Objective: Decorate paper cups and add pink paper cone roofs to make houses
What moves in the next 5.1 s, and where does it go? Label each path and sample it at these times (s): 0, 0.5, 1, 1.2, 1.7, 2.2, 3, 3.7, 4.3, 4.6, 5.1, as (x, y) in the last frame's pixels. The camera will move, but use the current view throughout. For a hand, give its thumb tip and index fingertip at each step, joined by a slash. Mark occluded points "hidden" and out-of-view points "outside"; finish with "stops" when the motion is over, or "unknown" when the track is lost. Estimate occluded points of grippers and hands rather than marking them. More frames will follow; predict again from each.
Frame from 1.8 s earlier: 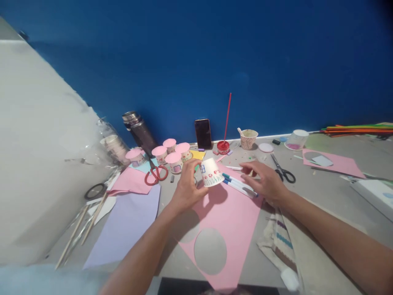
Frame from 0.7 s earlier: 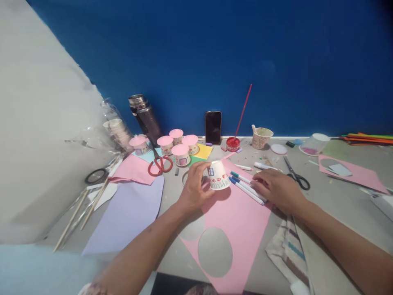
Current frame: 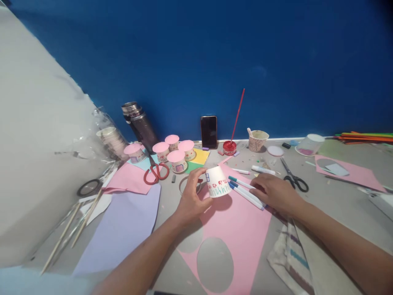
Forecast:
decorated white paper cup without roof: (217, 182) (214, 181) (218, 182) (216, 182) (217, 178) (158, 172) (147, 202) stops
white marker with green cap: (240, 182) (240, 182) (240, 182) (240, 182) (240, 182) (240, 182) (240, 182) (252, 164) (257, 163) (250, 174) (251, 184)
white marker with dark blue cap and end: (247, 193) (247, 193) (247, 193) (247, 193) (247, 193) (247, 193) (247, 193) (261, 204) (269, 192) (268, 196) (263, 194)
white marker with purple end: (247, 197) (247, 197) (247, 197) (247, 197) (247, 197) (247, 197) (247, 197) (255, 206) (258, 194) (256, 197) (253, 195)
left hand: (207, 195)/(207, 170) (216, 195)/(214, 174) (216, 191)/(217, 173) (216, 190)/(216, 172) (212, 188)/(211, 169) (160, 183)/(150, 163) (153, 215)/(137, 196) (240, 197)/(242, 199) (245, 192)/(245, 194) (237, 188)/(242, 189) (231, 189)/(234, 188)
right hand: (252, 188)/(253, 190) (252, 188)/(253, 190) (252, 188)/(253, 189) (251, 180)/(251, 180) (224, 277)/(221, 249) (248, 185)/(248, 183) (250, 187)/(253, 186) (253, 171)/(255, 176) (258, 164)/(257, 171) (255, 174)/(252, 177) (257, 183)/(258, 185)

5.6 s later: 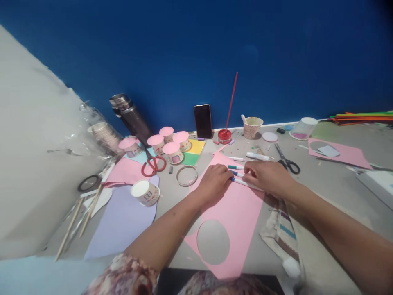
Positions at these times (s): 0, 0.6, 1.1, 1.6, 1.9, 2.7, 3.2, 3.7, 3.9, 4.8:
white marker with purple end: (246, 184) (245, 171) (246, 165) (263, 149) (246, 164) (249, 163) (245, 177) (254, 168) (255, 159) (243, 177)
blue marker cap: (232, 179) (225, 172) hidden hidden hidden (216, 176) (230, 181) hidden hidden hidden
metal bangle: (187, 175) (187, 175) (187, 175) (187, 175) (187, 175) (187, 175) (187, 175) (173, 181) (189, 180) (200, 204)
pink sheet with two circular cutouts: (229, 215) (229, 215) (229, 215) (229, 215) (229, 215) (229, 215) (229, 215) (229, 215) (229, 215) (221, 209)
left hand: (230, 180)/(234, 180) (224, 174)/(227, 174) (236, 173)/(231, 186) (228, 168)/(227, 182) (217, 171)/(213, 181) (218, 181)/(219, 174) (217, 186)/(215, 173) (173, 190)/(179, 191) (187, 196)/(192, 198) (241, 283)/(234, 238)
right hand: (245, 175)/(247, 177) (245, 165)/(240, 163) (236, 165)/(236, 170) (264, 141)/(261, 148) (246, 159)/(240, 164) (243, 160)/(239, 163) (233, 178)/(231, 176) (245, 170)/(242, 167) (246, 165)/(242, 161) (242, 179)/(236, 174)

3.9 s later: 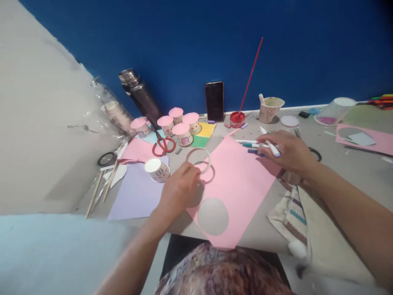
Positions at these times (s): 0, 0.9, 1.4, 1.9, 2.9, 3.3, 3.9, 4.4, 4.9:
white marker with purple end: (270, 143) (254, 162) (263, 152) (259, 153) (246, 175) (251, 169) (249, 169) (252, 165) (258, 157)
metal bangle: (198, 161) (210, 180) (210, 180) (210, 180) (210, 180) (210, 180) (210, 180) (210, 180) (230, 181)
pink sheet with two circular cutouts: (231, 191) (228, 190) (233, 194) (232, 193) (225, 194) (228, 201) (224, 202) (219, 210) (219, 210)
left hand: (196, 176)/(200, 178) (244, 256)/(239, 218) (223, 254)/(229, 236) (227, 243)/(224, 227) (239, 258)/(238, 215) (229, 233)/(226, 220) (231, 271)/(242, 232) (215, 225)/(218, 226) (217, 193)/(224, 195)
right hand: (259, 149)/(255, 145) (252, 164)/(246, 159) (261, 156)/(254, 150) (254, 158)/(251, 157) (240, 179)/(235, 177) (242, 171)/(239, 171) (240, 172)/(237, 172) (244, 166)/(239, 165) (246, 154)/(238, 150)

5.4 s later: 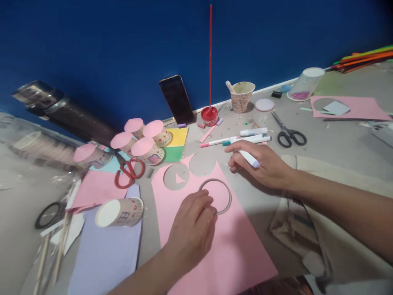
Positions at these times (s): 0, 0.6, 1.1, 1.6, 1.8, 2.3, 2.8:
white marker with purple end: (246, 155) (238, 230) (244, 172) (241, 166) (249, 165) (240, 204) (230, 241)
metal bangle: (215, 196) (214, 193) (218, 206) stops
pink sheet with two circular cutouts: (215, 233) (215, 233) (206, 224) (204, 229) (203, 224) (199, 224) (199, 224)
left hand: (211, 214)/(218, 214) (213, 217)/(219, 207) (243, 290)/(256, 262) outside/(251, 293) (235, 293)/(248, 273) (222, 268)/(236, 279) (209, 226)/(211, 222)
right hand: (233, 156)/(226, 155) (236, 238)/(224, 235) (234, 174)/(226, 173) (233, 169)/(224, 170) (236, 169)/(228, 170) unknown

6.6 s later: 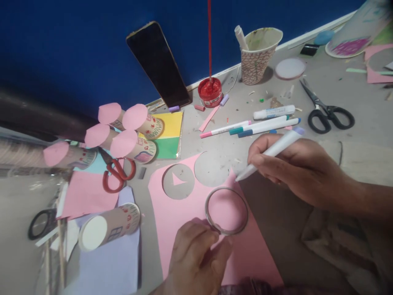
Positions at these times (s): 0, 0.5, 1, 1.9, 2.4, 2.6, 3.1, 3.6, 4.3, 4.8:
white marker with purple end: (271, 153) (252, 159) (247, 163) (262, 180) (289, 192) (294, 205) (289, 215) (298, 286) (280, 294) (333, 259)
left hand: (219, 240)/(230, 242) (221, 240)/(230, 239) (224, 244)/(232, 235) (221, 240)/(235, 237) (222, 240)/(236, 238) (223, 240)/(237, 239) (223, 240)/(236, 238) (227, 245)/(241, 244) (222, 242)/(232, 235) (223, 244)/(233, 240)
right hand: (251, 154)/(265, 177) (240, 161)/(250, 179) (236, 166)/(243, 177) (255, 183)/(257, 192) (275, 198)/(273, 199) (285, 208)/(279, 212) (280, 219)/(275, 217) (289, 276)/(276, 280) (279, 286)/(260, 286) (309, 260)/(288, 243)

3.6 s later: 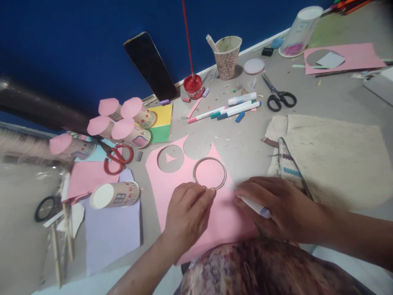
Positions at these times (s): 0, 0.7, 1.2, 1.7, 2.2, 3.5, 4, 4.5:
white marker with purple end: (251, 204) (241, 212) (258, 169) (205, 143) (181, 187) (189, 144) (223, 129) (228, 117)
metal bangle: (209, 173) (209, 174) (209, 174) (210, 174) (208, 189) (211, 174) stops
left hand: (208, 198)/(217, 190) (205, 198)/(209, 181) (206, 198)/(212, 190) (265, 220)/(252, 190) (260, 210)/(252, 188) (261, 210)/(247, 187) (248, 209)/(246, 188) (218, 188)/(221, 193)
right hand: (246, 200)/(238, 205) (240, 209)/(228, 212) (244, 169)/(240, 172) (193, 149)/(208, 155) (177, 199)/(193, 190) (182, 146)/(198, 152) (215, 128)/(227, 141) (226, 124)/(216, 117)

